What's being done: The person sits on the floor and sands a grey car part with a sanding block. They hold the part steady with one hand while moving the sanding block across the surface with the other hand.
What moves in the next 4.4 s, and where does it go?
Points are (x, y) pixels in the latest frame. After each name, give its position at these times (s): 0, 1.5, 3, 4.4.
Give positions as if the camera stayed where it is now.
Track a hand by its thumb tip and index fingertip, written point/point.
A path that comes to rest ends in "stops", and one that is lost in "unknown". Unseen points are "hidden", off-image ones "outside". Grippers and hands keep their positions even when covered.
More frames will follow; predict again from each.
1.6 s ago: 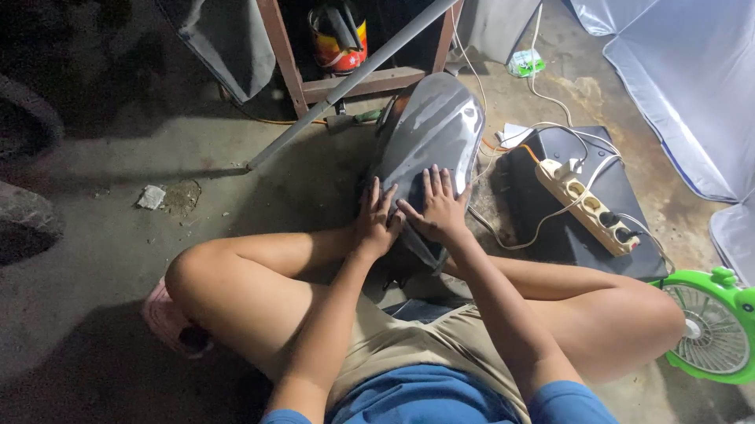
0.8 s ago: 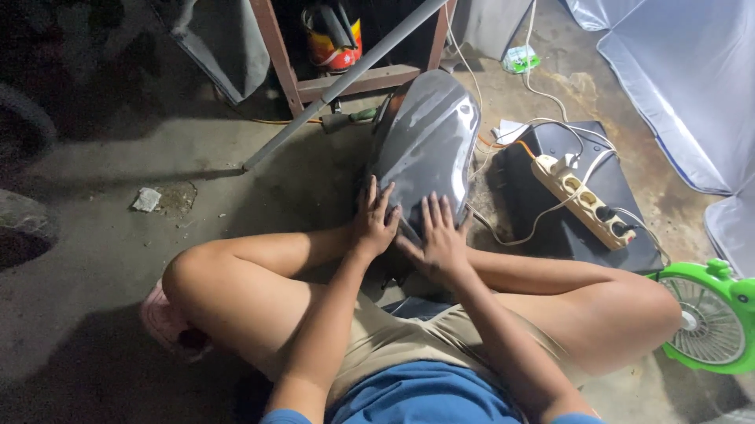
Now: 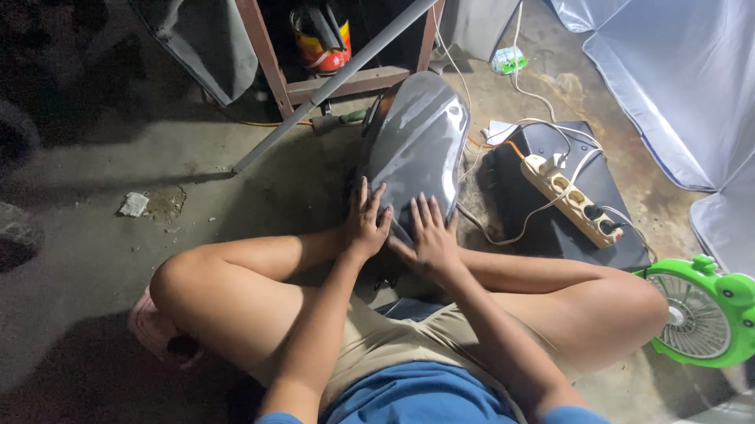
dark sanding block: (419, 219) (416, 204) (420, 212) (420, 191)
right hand: (389, 243)/(415, 202) (387, 227)/(412, 188) (390, 238)/(415, 196) (392, 208)/(416, 173)

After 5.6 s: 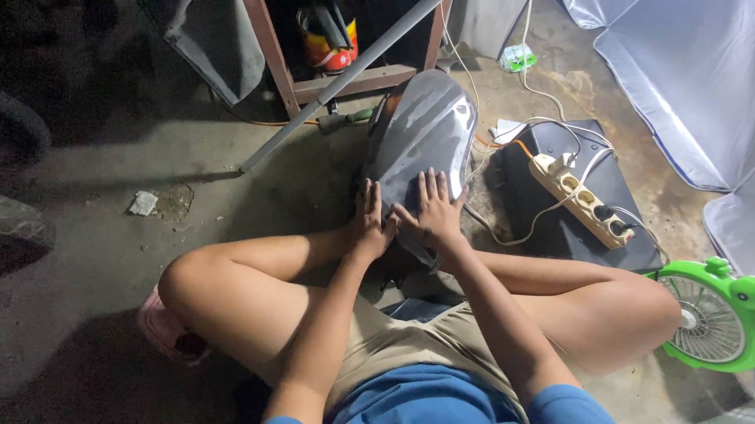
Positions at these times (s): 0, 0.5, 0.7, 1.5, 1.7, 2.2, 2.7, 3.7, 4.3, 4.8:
dark sanding block: (426, 192) (426, 192) (427, 220) (427, 232) (427, 197) (430, 213) (431, 238) (426, 201) (429, 200) (437, 193)
right hand: (394, 209)/(423, 175) (398, 206)/(423, 175) (396, 240)/(424, 204) (393, 257)/(423, 217) (395, 211)/(423, 178) (399, 232)/(425, 196) (400, 263)/(427, 223) (394, 222)/(423, 186) (397, 217)/(427, 183) (406, 205)/(436, 175)

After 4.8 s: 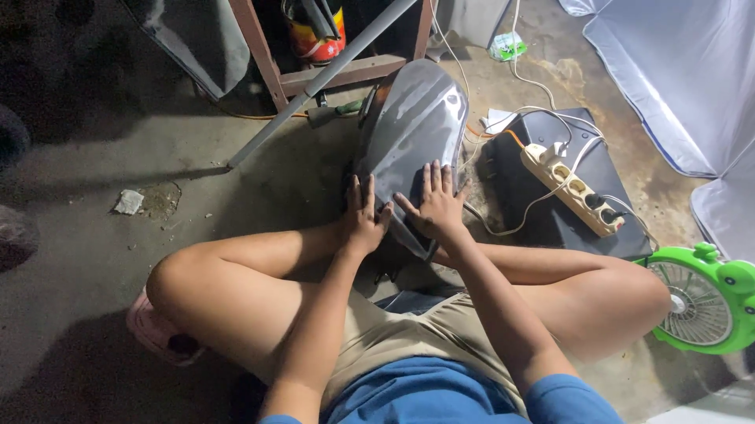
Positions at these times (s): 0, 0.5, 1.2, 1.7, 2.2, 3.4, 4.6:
dark sanding block: (429, 184) (437, 193) (433, 182) (420, 212) (424, 235) (424, 226) (423, 215)
right hand: (398, 197)/(428, 165) (405, 204)/(434, 172) (400, 193)/(430, 162) (388, 237)/(416, 196) (388, 267)/(416, 221) (392, 254)/(420, 212) (392, 241)/(417, 200)

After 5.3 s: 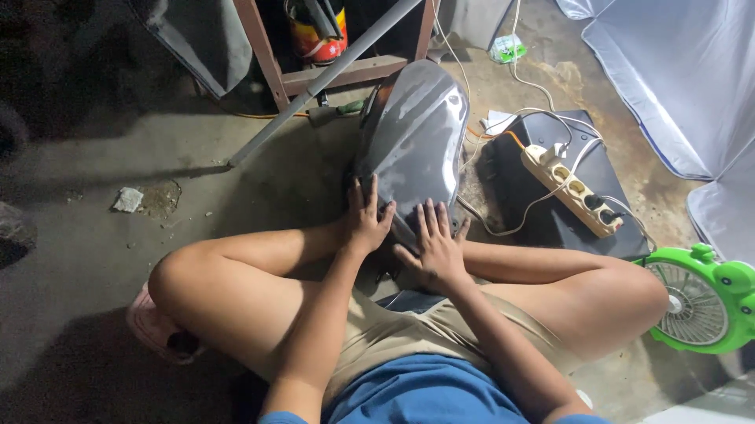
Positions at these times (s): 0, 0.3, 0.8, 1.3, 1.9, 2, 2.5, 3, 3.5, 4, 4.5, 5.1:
dark sanding block: (426, 223) (425, 188) (425, 221) (426, 226) (423, 221) (423, 229) (420, 209) (421, 185) (422, 194) (422, 218) (426, 228) (425, 229)
right hand: (396, 250)/(421, 208) (396, 202)/(421, 170) (395, 246)/(418, 205) (394, 254)/(419, 211) (389, 246)/(415, 208) (388, 256)/(415, 215) (387, 236)/(414, 194) (390, 200)/(418, 167) (390, 214)/(416, 178) (391, 245)/(415, 203) (395, 255)/(420, 213) (391, 259)/(418, 215)

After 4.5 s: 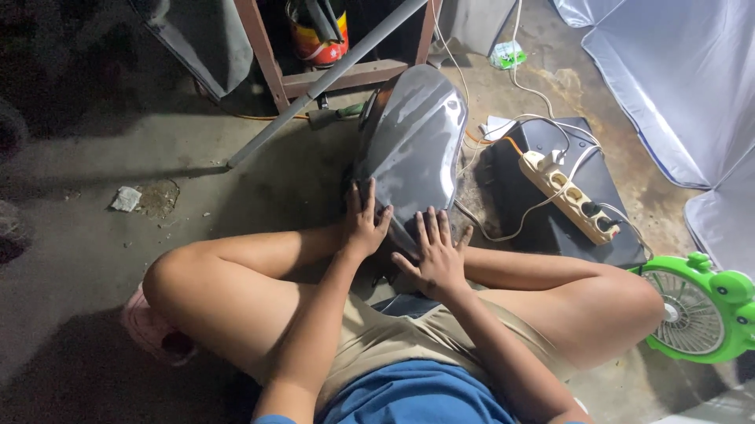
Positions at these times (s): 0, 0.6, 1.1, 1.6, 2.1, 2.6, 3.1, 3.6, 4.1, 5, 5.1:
dark sanding block: (426, 231) (424, 232) (429, 231) (427, 215) (426, 190) (423, 194) (422, 213) (421, 224) (420, 232) (420, 193) (421, 206)
right hand: (394, 258)/(420, 216) (390, 262)/(418, 218) (395, 257)/(423, 215) (397, 241)/(422, 200) (392, 202)/(422, 172) (391, 209)/(416, 176) (392, 239)/(415, 198) (389, 249)/(414, 210) (388, 262)/(413, 217) (388, 210)/(415, 176) (390, 228)/(416, 188)

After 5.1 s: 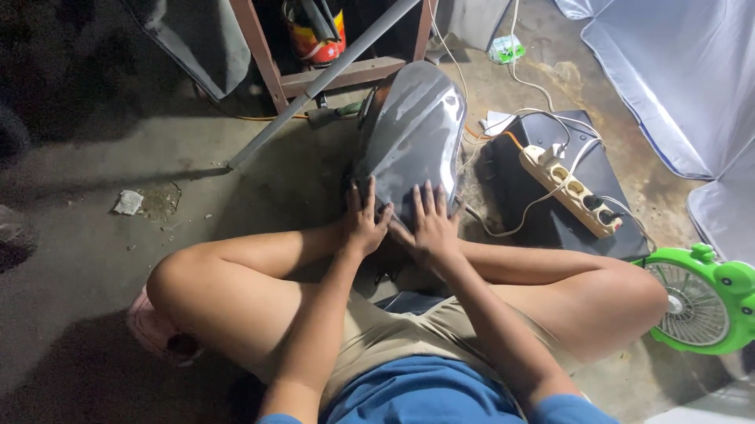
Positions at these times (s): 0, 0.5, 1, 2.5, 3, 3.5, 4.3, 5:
dark sanding block: (422, 205) (422, 195) (421, 195) (423, 233) (422, 214) (421, 194) (425, 227) (431, 212)
right hand: (391, 227)/(416, 188) (390, 213)/(416, 177) (390, 211)/(415, 177) (392, 261)/(415, 219) (392, 234)/(416, 197) (391, 208)/(416, 176) (395, 256)/(417, 213) (401, 235)/(424, 196)

